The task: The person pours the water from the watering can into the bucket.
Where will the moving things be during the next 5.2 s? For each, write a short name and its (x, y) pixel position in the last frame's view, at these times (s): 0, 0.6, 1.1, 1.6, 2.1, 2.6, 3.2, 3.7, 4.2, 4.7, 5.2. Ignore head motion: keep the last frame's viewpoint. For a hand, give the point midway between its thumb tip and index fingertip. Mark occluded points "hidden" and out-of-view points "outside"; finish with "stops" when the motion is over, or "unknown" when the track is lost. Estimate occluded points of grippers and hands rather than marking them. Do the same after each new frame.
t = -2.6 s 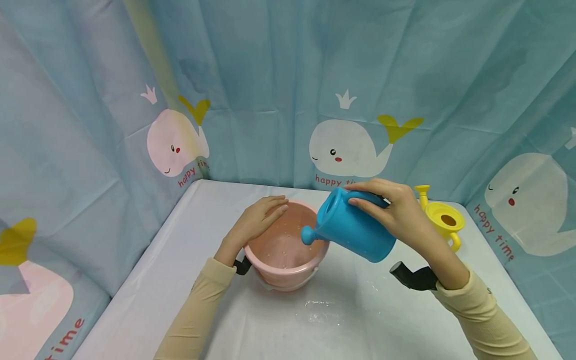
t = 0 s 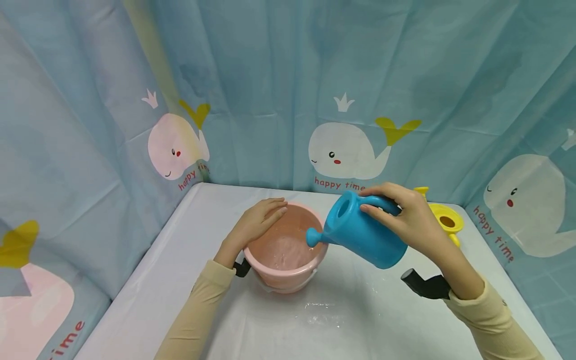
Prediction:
blue watering can: (366, 231) (370, 235) (376, 240) (384, 244) (387, 245) (387, 241) (387, 232) (387, 230) (387, 229) (390, 230) (394, 227)
right hand: (358, 204) (370, 211) (387, 217) (402, 222) (412, 226) (416, 229) (416, 225) (415, 226) (411, 228) stops

